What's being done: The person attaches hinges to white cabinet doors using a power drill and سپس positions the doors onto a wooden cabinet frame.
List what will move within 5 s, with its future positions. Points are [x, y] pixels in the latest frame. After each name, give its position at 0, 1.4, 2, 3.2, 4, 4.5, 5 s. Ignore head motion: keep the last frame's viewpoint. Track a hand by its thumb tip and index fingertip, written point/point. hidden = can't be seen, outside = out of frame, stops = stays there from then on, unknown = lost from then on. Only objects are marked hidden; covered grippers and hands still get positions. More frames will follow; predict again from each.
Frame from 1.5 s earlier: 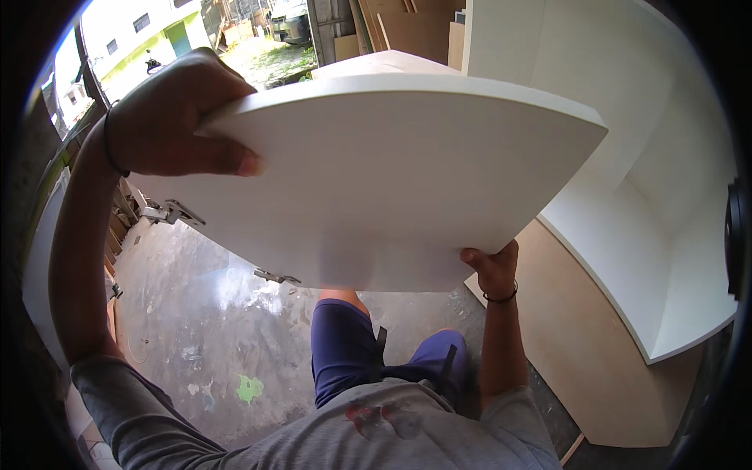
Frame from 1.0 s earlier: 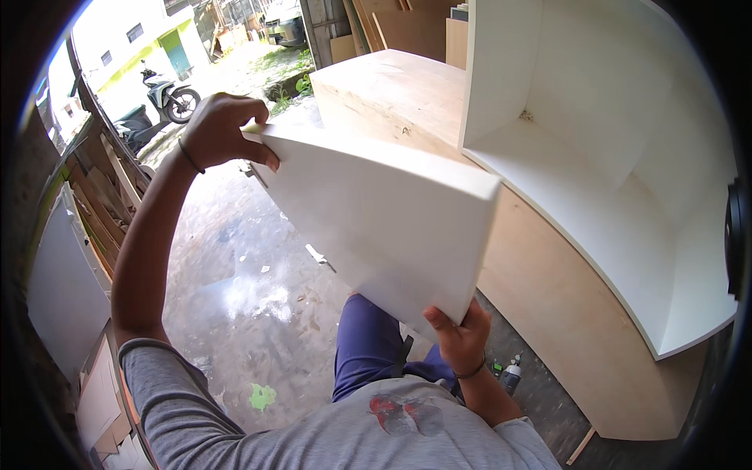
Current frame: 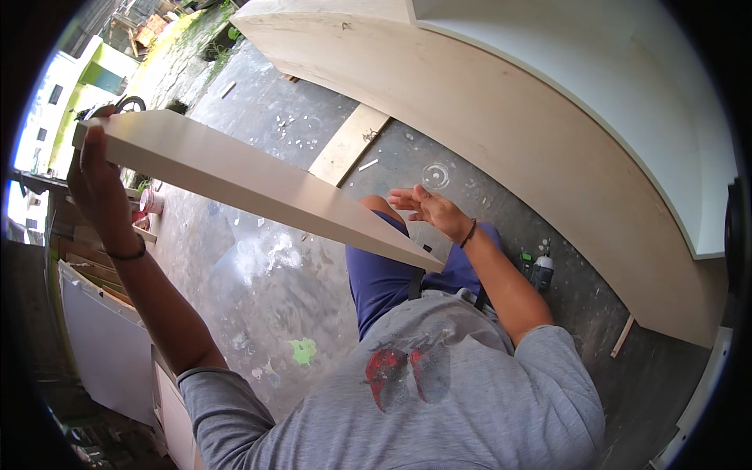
white cabinet door with hinges: [241, 182] [271, 202] [268, 216] [400, 189] [279, 168] [259, 213] [254, 191]
left hand: [99, 121]/[114, 110] [74, 171]/[90, 150] [88, 221]/[102, 196] [348, 283]/[354, 284] [292, 270]/[281, 270] [240, 291]/[252, 292] [234, 356]/[217, 324]
right hand: [419, 191]/[397, 196] [404, 279]/[396, 270] [373, 244]/[357, 244] [509, 215]/[475, 113] [118, 92]/[218, 79] [149, 202]/[126, 140] [411, 130]/[412, 113]

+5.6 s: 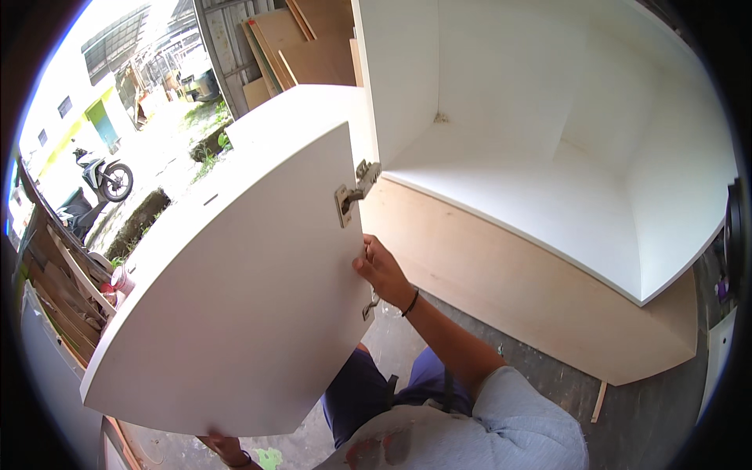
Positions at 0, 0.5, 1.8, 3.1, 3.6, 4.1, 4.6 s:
white cabinet door with hinges: [247, 300] [258, 324] [225, 331] [282, 267] [307, 276] [269, 331] hidden
right hand: [354, 260]/[349, 243] [344, 268]/[342, 251] [95, 188]/[117, 253] [203, 160]/[170, 171] [211, 156]/[182, 151] [296, 145]/[260, 152] [553, 199]/[557, 210]

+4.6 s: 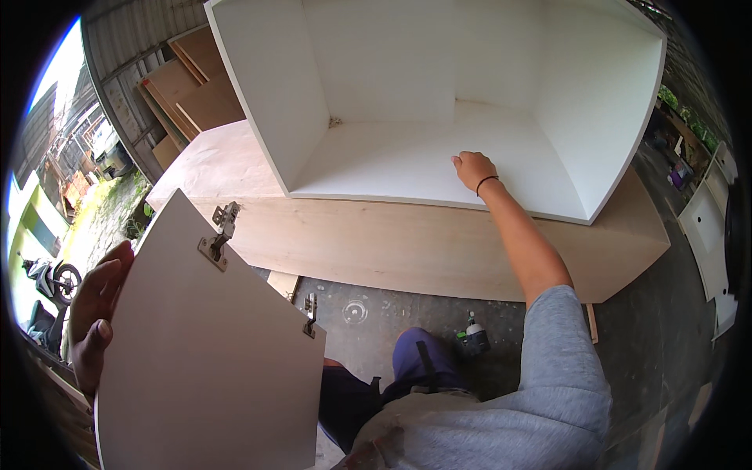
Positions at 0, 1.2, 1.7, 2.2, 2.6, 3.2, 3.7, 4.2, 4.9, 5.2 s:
white cabinet door with hinges: hidden [186, 374] [197, 353] [196, 342] [192, 342] [192, 359] [190, 363] [187, 365] [199, 357] [202, 357]
right hand: [455, 157]/[464, 166] [240, 317]/[235, 277] [271, 313]/[265, 274] [474, 156]/[471, 153] [476, 147]/[474, 148] [468, 310]/[468, 308] [460, 308]/[460, 304] stops

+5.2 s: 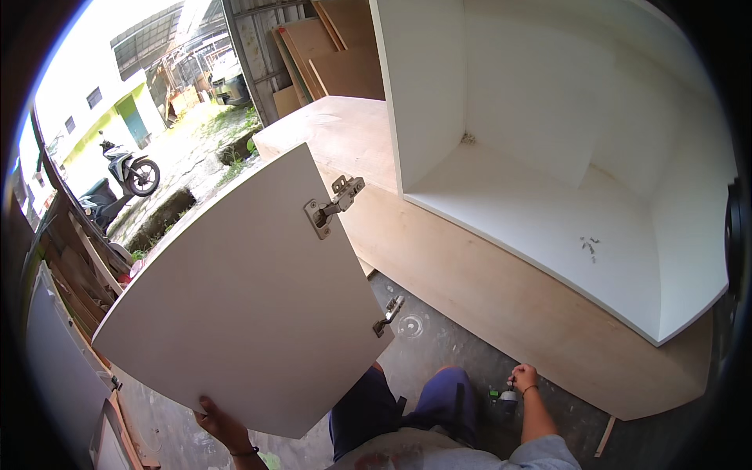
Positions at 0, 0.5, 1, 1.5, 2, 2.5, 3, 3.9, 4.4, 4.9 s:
white cabinet door with hinges: [259, 305] [252, 298] [244, 304] [253, 293] [246, 246] [237, 125] [265, 115] stops
left hand: [200, 397]/[199, 381] [197, 397]/[197, 382] [192, 401]/[192, 385] [196, 397]/[193, 375] [178, 367]/[176, 343] [135, 215]/[140, 203] [165, 171]/[177, 165] [175, 172]/[184, 167] [169, 168]/[179, 165] [166, 167]/[179, 166]
right hand: [513, 371]/[513, 371] [514, 373]/[514, 372] [512, 375]/[511, 374] [455, 363]/[461, 357] [373, 321]/[366, 314] [370, 223]/[360, 223] [379, 205]/[369, 209] [376, 209]/[369, 211] [375, 210]/[368, 214] [372, 210]/[366, 217]

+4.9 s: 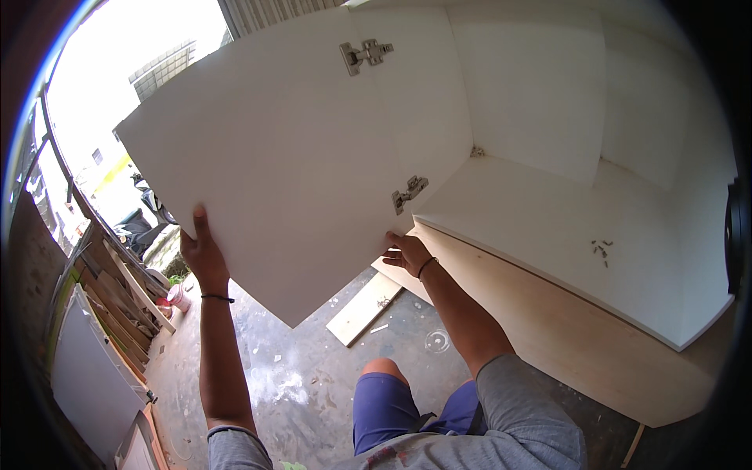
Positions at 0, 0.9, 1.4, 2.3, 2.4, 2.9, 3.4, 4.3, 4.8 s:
white cabinet door with hinges: [276, 159] [275, 157] [273, 155] [286, 160] [287, 161] [293, 181] [289, 186] [290, 181] [292, 192]
black and green cordless drill: [525, 414] [525, 414] [525, 414] [525, 414] [525, 414] [525, 414] [525, 414] [525, 414] [531, 397]
left hand: [196, 209]/[207, 206] [194, 213]/[202, 207] [191, 214]/[199, 207] [208, 214]/[214, 206] [210, 213]/[216, 205] [218, 214]/[227, 209] [228, 206]/[233, 201] [195, 235]/[194, 233] [191, 233]/[197, 232]
right hand: [388, 233]/[384, 239] [390, 233]/[387, 239] [389, 234]/[384, 241] [401, 242]/[401, 241] [401, 242]/[401, 241] [403, 238]/[418, 237] [499, 243]/[499, 231] [517, 432]/[535, 416] [522, 403]/[530, 386]

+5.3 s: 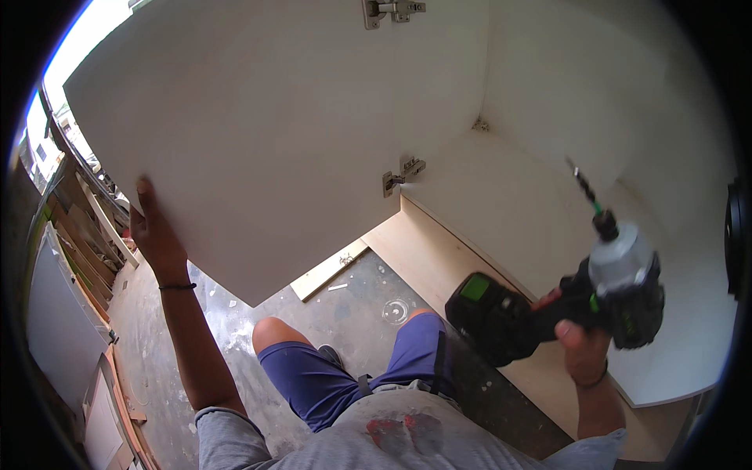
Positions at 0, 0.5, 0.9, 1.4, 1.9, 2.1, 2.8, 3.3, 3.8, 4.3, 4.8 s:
white cabinet door with hinges: [241, 135] [242, 118] [239, 123] [237, 122] [234, 130] [239, 127] [241, 125] [244, 122] [230, 133] [238, 111] [240, 117]
black and green cordless drill: [570, 300] [542, 137] [527, 135] [498, 161] stops
single small screw: [571, 164] [503, 62] [490, 76] stops
left hand: [140, 182]/[153, 179] [144, 185]/[161, 188] [131, 201]/[144, 192] [129, 200]/[144, 192] [132, 195]/[148, 194] [132, 198]/[146, 197] [297, 265]/[300, 249] [296, 264]/[299, 249] [293, 265]/[296, 248] [276, 266]/[287, 246] [259, 272]/[276, 242]
right hand: [557, 323]/[554, 284] [533, 146]/[537, 137] [524, 146]/[526, 147] [535, 160]/[556, 137] [210, 16]/outside [206, 8]/outside [206, 6]/outside outside outside [364, 85]/[400, 48] [372, 87]/[405, 65]

